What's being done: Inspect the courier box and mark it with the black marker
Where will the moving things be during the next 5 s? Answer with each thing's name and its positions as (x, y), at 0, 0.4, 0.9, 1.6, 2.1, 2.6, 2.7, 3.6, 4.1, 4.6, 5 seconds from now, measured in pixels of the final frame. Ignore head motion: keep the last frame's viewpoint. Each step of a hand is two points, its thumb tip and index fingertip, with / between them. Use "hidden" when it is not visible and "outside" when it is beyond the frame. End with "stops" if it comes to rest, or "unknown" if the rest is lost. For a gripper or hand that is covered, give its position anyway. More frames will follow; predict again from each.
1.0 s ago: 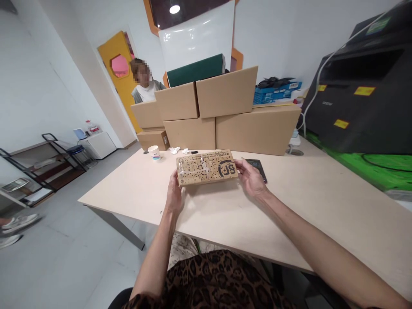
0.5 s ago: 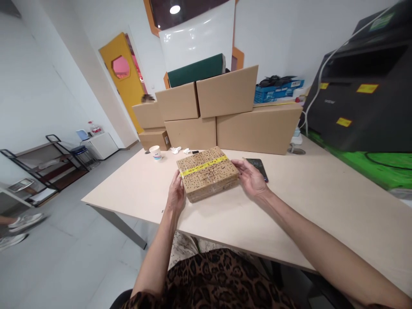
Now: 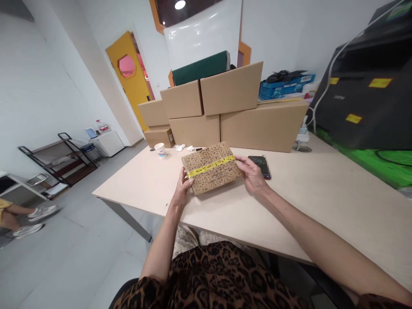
spotted cardboard courier box with yellow tape: (212, 169) (221, 178) (213, 174) (209, 170) (203, 168) (210, 171) (208, 170) (209, 172) (207, 180) (227, 177) (229, 175)
left hand: (193, 179)/(190, 164) (198, 192)/(195, 166) (195, 186)/(192, 167) (177, 174)/(180, 168) (184, 173)/(179, 164) (215, 186)/(202, 165) (213, 185)/(200, 164) (193, 165)/(180, 159) (184, 164)/(187, 155) (197, 168)/(198, 155) (205, 193)/(201, 159)
right hand: (235, 163)/(235, 158) (238, 164)/(238, 151) (230, 184)/(232, 149) (225, 184)/(228, 155) (225, 178)/(220, 166) (222, 173)/(222, 165) (220, 175)/(221, 165) (218, 191)/(229, 162) (223, 200)/(227, 170) (250, 158)/(244, 159) (249, 160)/(242, 162)

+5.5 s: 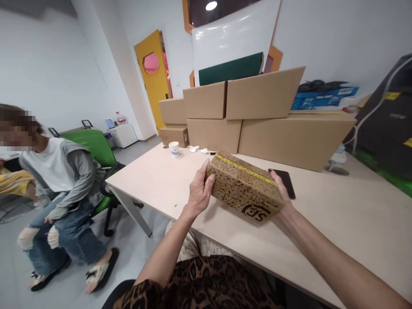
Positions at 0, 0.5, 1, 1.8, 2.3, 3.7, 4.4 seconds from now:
spotted cardboard courier box with yellow tape: (245, 187) (235, 175) (244, 170) (232, 166) (221, 175) (233, 171) (227, 170)
left hand: (212, 175)/(209, 160) (201, 165)/(205, 168) (210, 170)/(213, 168) (213, 172)/(206, 155) (199, 169)/(206, 165) (218, 183)/(222, 168) (216, 174)/(210, 166)

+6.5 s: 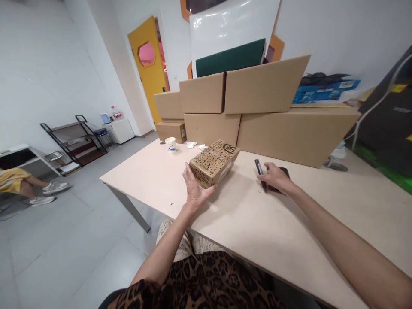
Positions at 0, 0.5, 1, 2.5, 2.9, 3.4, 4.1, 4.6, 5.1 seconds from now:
spotted cardboard courier box with yellow tape: (214, 164) (214, 168) (212, 166) (214, 178) stops
black marker: (261, 175) (267, 161) (261, 147) (276, 145) (270, 145) (271, 149) (263, 147) (262, 146) (271, 145)
left hand: (217, 185)/(185, 160) (224, 207)/(227, 190) (196, 162)/(188, 146) (199, 186)/(185, 160) stops
right hand: (257, 176)/(259, 169) (256, 152)/(259, 157) (264, 138)/(253, 144) (248, 148)/(252, 151) (247, 146)/(253, 156) (248, 145)/(251, 156) (242, 146)/(248, 157) (239, 149)/(248, 159) (249, 145)/(257, 155)

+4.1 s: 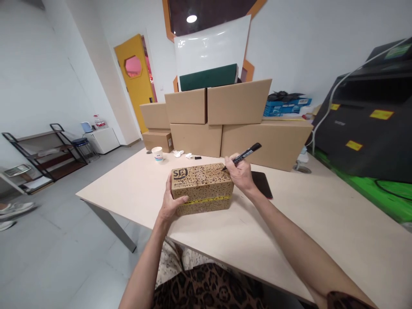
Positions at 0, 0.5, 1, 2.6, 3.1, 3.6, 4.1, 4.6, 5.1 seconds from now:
spotted cardboard courier box with yellow tape: (202, 188) (202, 187) (201, 187) (194, 179) (197, 179) (192, 188) (196, 189) (192, 173) (199, 187)
black marker: (242, 156) (241, 155) (248, 154) (230, 191) (230, 191) (227, 186) (247, 174) hidden hidden
left hand: (187, 197)/(174, 171) (187, 196)/(174, 171) (187, 197)/(174, 171) (172, 177)/(168, 169) unknown
right hand: (224, 156)/(230, 166) (222, 159)/(231, 167) (230, 154)/(238, 164) (219, 165)/(212, 172) (228, 154)/(216, 162) (222, 181)/(220, 180) (230, 180)/(227, 180) (222, 156)/(216, 171) (222, 160)/(220, 169)

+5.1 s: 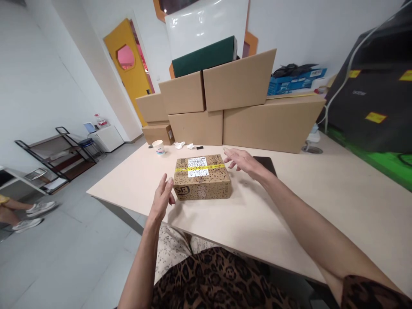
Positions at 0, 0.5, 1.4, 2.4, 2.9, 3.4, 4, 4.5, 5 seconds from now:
spotted cardboard courier box with yellow tape: (202, 177) (204, 172) (201, 173) (212, 160) (206, 167) (220, 183) (222, 175) (225, 173) (229, 166)
left hand: (175, 177)/(165, 174) (167, 180)/(159, 167) (173, 187)/(166, 172) (207, 170)/(200, 158) (199, 182)/(198, 168) (197, 193)/(186, 167) (205, 182)/(193, 156) (205, 185)/(207, 173) (204, 206)/(191, 169)
right hand: (223, 148)/(222, 157) (230, 139)/(224, 145) (226, 145)/(224, 145) (231, 145)/(225, 155) (228, 179)/(220, 171) (254, 185)/(244, 158) (269, 181)/(255, 149) (249, 175)/(235, 167) (261, 175)/(241, 165)

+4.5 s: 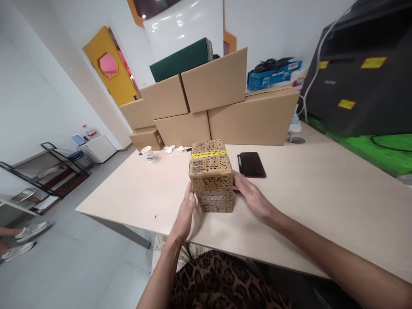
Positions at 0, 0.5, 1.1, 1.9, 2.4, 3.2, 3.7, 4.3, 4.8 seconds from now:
spotted cardboard courier box with yellow tape: (212, 175) (213, 169) (207, 184) (210, 177) (202, 168) (210, 175) (212, 178) (221, 176) (221, 170)
left hand: (192, 191)/(196, 177) (187, 215)/(176, 176) (188, 205)/(179, 165) (184, 175)/(185, 173) (169, 176)/(164, 168) (193, 181)/(184, 168) (189, 182)/(185, 171) (196, 180)/(194, 167) (193, 178)/(186, 163)
right hand: (233, 175)/(223, 168) (244, 175)/(227, 165) (246, 164)/(228, 166) (239, 169)/(234, 174) (247, 166)/(235, 164) (233, 174)/(235, 161) (228, 180)/(233, 162) (238, 169)/(239, 156) (239, 170)/(240, 158)

